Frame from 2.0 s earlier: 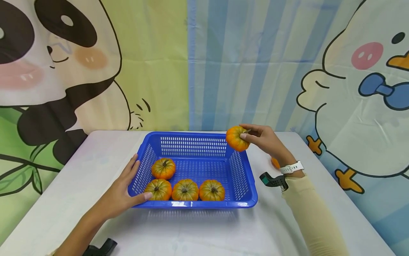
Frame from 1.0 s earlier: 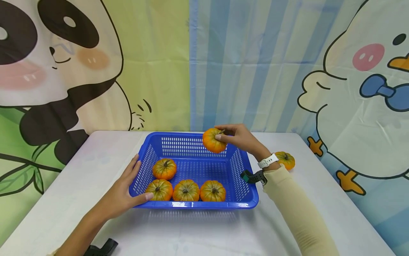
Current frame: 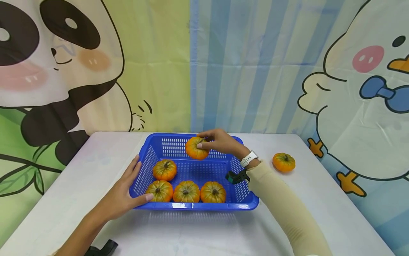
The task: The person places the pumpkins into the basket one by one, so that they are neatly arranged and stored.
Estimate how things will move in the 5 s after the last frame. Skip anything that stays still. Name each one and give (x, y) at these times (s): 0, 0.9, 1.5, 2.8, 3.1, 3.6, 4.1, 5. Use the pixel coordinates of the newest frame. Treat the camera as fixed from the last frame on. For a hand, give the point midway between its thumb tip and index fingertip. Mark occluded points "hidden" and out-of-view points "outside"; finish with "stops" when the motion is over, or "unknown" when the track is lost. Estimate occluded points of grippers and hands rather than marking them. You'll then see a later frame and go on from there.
small orange pumpkin: (197, 148) (189, 164) (192, 170) stops
right hand: (195, 142) (184, 159) (186, 165) (185, 157) (186, 152) (194, 143) (209, 138) (247, 135)

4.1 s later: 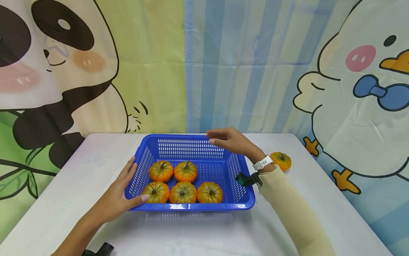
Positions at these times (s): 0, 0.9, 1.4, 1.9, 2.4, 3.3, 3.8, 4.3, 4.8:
small orange pumpkin: (280, 161) (280, 161) (280, 161) (280, 161) (280, 161) (279, 162) (275, 161) (271, 160) (265, 155)
right hand: (205, 138) (243, 135) (260, 137) (277, 136) (288, 142) (280, 152) unknown

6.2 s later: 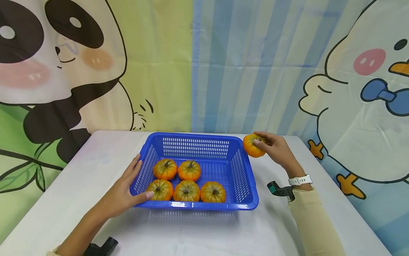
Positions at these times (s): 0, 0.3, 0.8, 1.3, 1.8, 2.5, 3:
small orange pumpkin: (254, 145) (244, 147) (232, 144) (224, 147) (212, 151) (209, 163) (212, 167)
right hand: (252, 138) (244, 140) (230, 137) (221, 140) (208, 147) (204, 158) (205, 164)

